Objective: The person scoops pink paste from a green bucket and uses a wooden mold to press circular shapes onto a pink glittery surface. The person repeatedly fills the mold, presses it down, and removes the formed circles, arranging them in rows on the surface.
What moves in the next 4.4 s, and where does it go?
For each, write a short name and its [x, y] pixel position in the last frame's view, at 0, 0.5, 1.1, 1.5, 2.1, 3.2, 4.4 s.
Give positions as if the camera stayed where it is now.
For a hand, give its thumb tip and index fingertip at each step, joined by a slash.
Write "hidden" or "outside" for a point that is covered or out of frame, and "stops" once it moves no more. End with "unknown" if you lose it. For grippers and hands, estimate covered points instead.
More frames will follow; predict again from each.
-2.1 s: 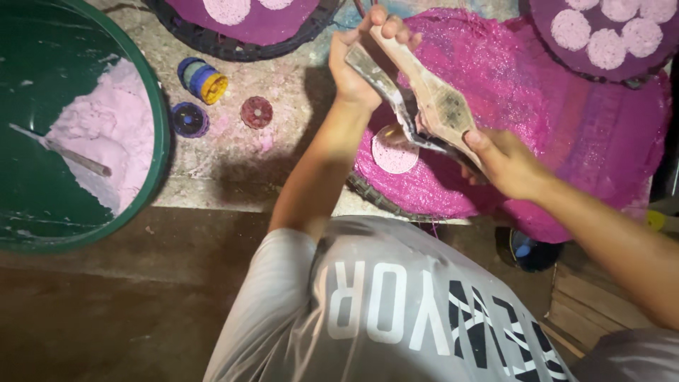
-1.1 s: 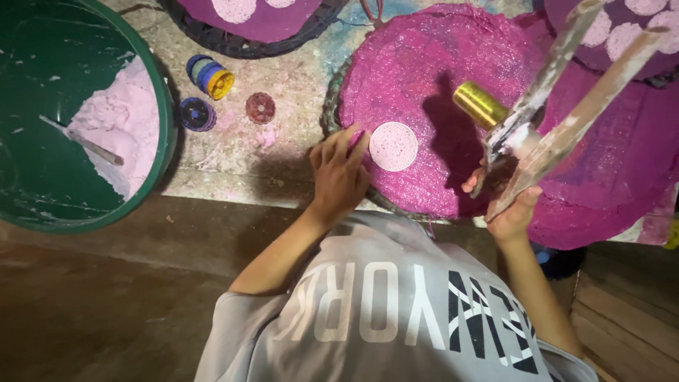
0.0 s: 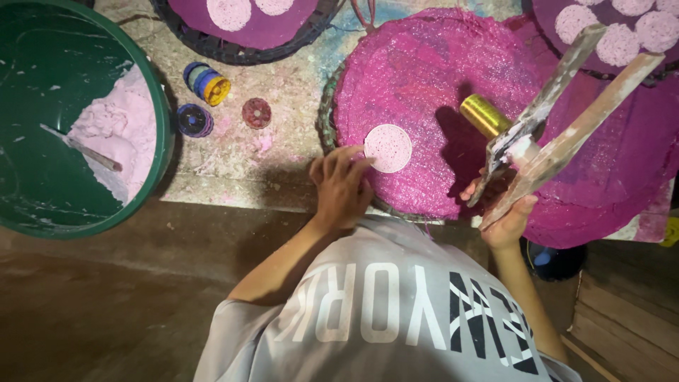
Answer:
wooden dough press: [530, 154] [532, 158] [534, 159] [536, 157] [541, 145] [409, 75] [408, 54]
white plastic ring: [387, 149] [388, 148] [388, 145] [391, 144] [392, 85] [383, 95] [383, 95]
left hand: [364, 179]/[370, 156] [365, 170]/[367, 139] [392, 178]/[375, 113] [393, 175]/[378, 111] [378, 96]/[376, 52] [315, 20]/[337, 32] outside
right hand: [540, 201]/[487, 172] [541, 206]/[494, 171] [541, 207]/[494, 173] [542, 205]/[497, 171] [550, 195]/[505, 160] [440, 75]/[456, 119] [442, 55]/[459, 94]

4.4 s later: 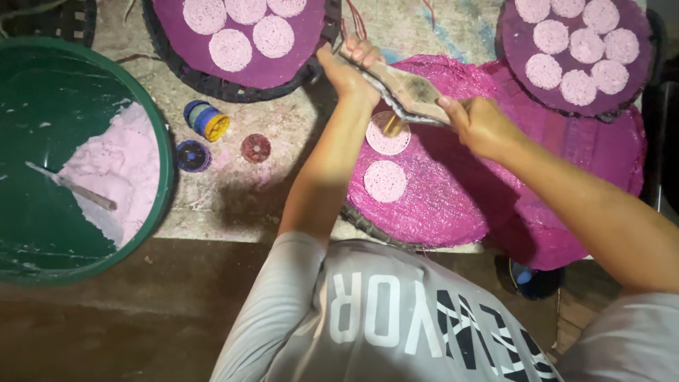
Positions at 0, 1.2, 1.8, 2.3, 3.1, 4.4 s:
wooden dough press: [410, 98] [552, 135] [599, 197] [574, 194] [588, 96] [19, 334]
white plastic ring: [388, 134] [396, 131] [441, 94] [400, 87] [400, 87] [226, 64]
round tray with glittery pink cloth: [435, 151] [435, 151] [435, 151] [426, 145] [413, 144] [373, 159]
left hand: [326, 37]/[349, 49] [395, 144]/[380, 97] [445, 99]/[421, 49] [342, 109]/[345, 98] [318, 180]/[294, 171] [23, 306]/[19, 262]
right hand: [441, 99]/[456, 133] [555, 179]/[514, 161] [585, 236]/[548, 210] [539, 209]/[517, 199] [564, 123]/[547, 124] [250, 117]/[247, 113]

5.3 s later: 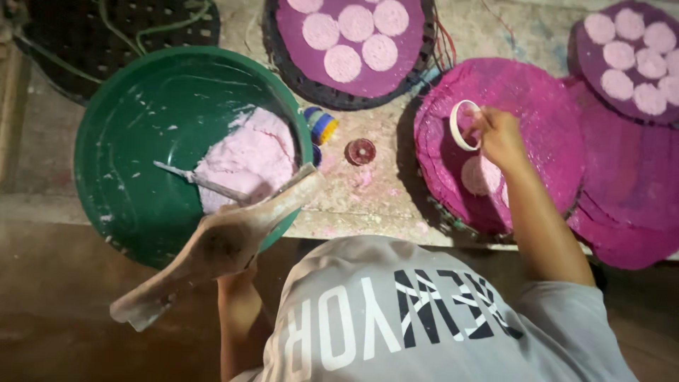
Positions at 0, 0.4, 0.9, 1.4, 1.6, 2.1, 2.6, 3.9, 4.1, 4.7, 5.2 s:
wooden dough press: [225, 242] [168, 268] [165, 313] [164, 309] [171, 296] [275, 278] [229, 283] [128, 259] [130, 262] [120, 262] [140, 247]
white plastic ring: [465, 125] [441, 144] [447, 148] [454, 152] stops
green plastic basin: [193, 157] [193, 157] [224, 166] [219, 178] [200, 187] stops
paste-covered spoon: [202, 183] [202, 183] [202, 183] [202, 183] [202, 183] [202, 183] [202, 183] [212, 183] [221, 185] [254, 190] [288, 196]
left hand: [239, 217]/[227, 194] [184, 237]/[168, 215] [156, 287]/[145, 270] [157, 283]/[147, 267] [175, 275]/[165, 249] [275, 280]/[285, 239] [207, 284]/[211, 261] [162, 247]/[136, 244] [156, 246]/[129, 247] [148, 242]/[121, 242] [156, 241]/[118, 234]
right hand: [475, 112]/[467, 116] [419, 121]/[421, 100] [270, 113]/[275, 110] [286, 115]/[284, 105] [365, 152]/[327, 153] [309, 269]/[271, 227] [341, 260]/[334, 237] [233, 200]/[226, 186] [220, 172]/[225, 166] [238, 198]/[231, 190] [294, 198]/[290, 197]

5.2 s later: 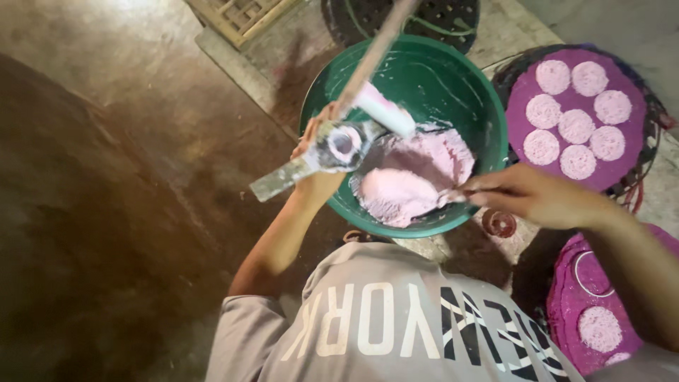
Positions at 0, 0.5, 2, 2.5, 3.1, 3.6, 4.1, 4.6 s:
wooden dough press: [344, 138] [390, 173] [386, 153] [363, 115] [343, 87] [584, 257] outside outside
white plastic ring: [595, 274] [595, 274] [595, 274] [595, 274] [595, 274] [595, 274] [595, 274] [607, 289]
paste-covered spoon: [451, 196] [431, 185] [419, 169] [396, 162] [398, 169] [396, 179] stops
left hand: [355, 144]/[344, 117] [400, 195]/[400, 159] [392, 165]/[390, 113] [368, 131]/[353, 84] [350, 110]/[333, 68] [505, 277]/[536, 257] [660, 371]/[672, 361] [590, 314]/[635, 287]
right hand: [472, 202]/[457, 199] [438, 198]/[429, 180] [422, 185]/[418, 166] [407, 181]/[407, 156] [422, 193]/[411, 171] outside outside outside

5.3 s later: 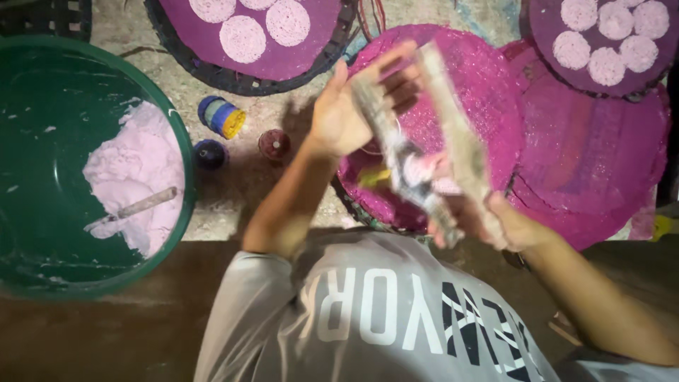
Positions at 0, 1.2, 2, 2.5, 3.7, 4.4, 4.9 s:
wooden dough press: [437, 164] [408, 118] [416, 105] [423, 105] [576, 175] [564, 182] [568, 163]
white plastic ring: [380, 136] [380, 136] [380, 136] [380, 136] [406, 110] [410, 95] [410, 95]
round tray with glittery pink cloth: [430, 129] [430, 129] [430, 129] [430, 129] [430, 129] [430, 129] [430, 145]
pink dough disc: hidden [382, 135] [382, 135] [382, 135] [382, 135] [333, 128] hidden
left hand: [351, 82]/[410, 52] [309, 55]/[331, 48] [321, 32]/[344, 28] [338, 12]/[376, 10] [397, 142]/[401, 66] [322, 139]/[325, 116] [330, 127]/[305, 98]
right hand: [500, 201]/[435, 199] [446, 127]/[447, 171] [450, 120]/[453, 160] [454, 127]/[438, 145] [570, 222]/[540, 181] [561, 227]/[538, 184] [558, 219]/[526, 174]

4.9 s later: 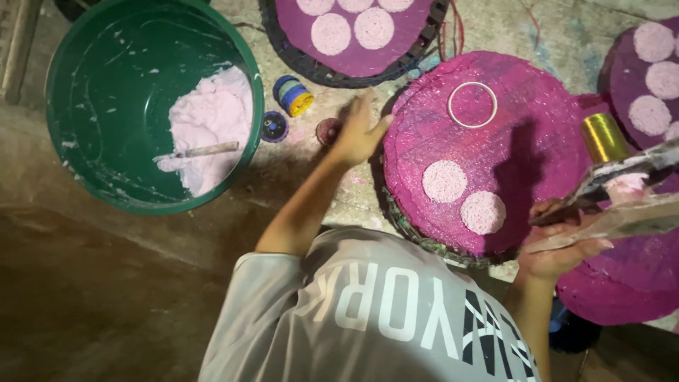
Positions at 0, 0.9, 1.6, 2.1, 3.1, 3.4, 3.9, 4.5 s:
wooden dough press: [628, 196] [634, 220] [500, 170] [470, 129] [496, 124] [482, 123] [539, 138] [649, 233]
white plastic ring: [472, 104] [468, 121] [458, 147] [458, 147] [458, 147] [458, 147] [458, 147] [488, 110]
round tray with glittery pink cloth: [483, 154] [500, 152] stops
left hand: [390, 116]/[373, 86] [452, 145]/[459, 138] [433, 60]/[502, 63] [396, 48]/[412, 65] [427, 49]/[438, 65] [419, 46]/[432, 61] [452, 147]/[466, 103] [477, 145]/[509, 66]
right hand: [607, 252]/[578, 203] [617, 266]/[591, 223] [531, 195]/[495, 214] [501, 146]/[495, 182] [522, 138]/[522, 169] [511, 139]/[512, 167] [573, 189]/[537, 178] [649, 277]/[601, 231]

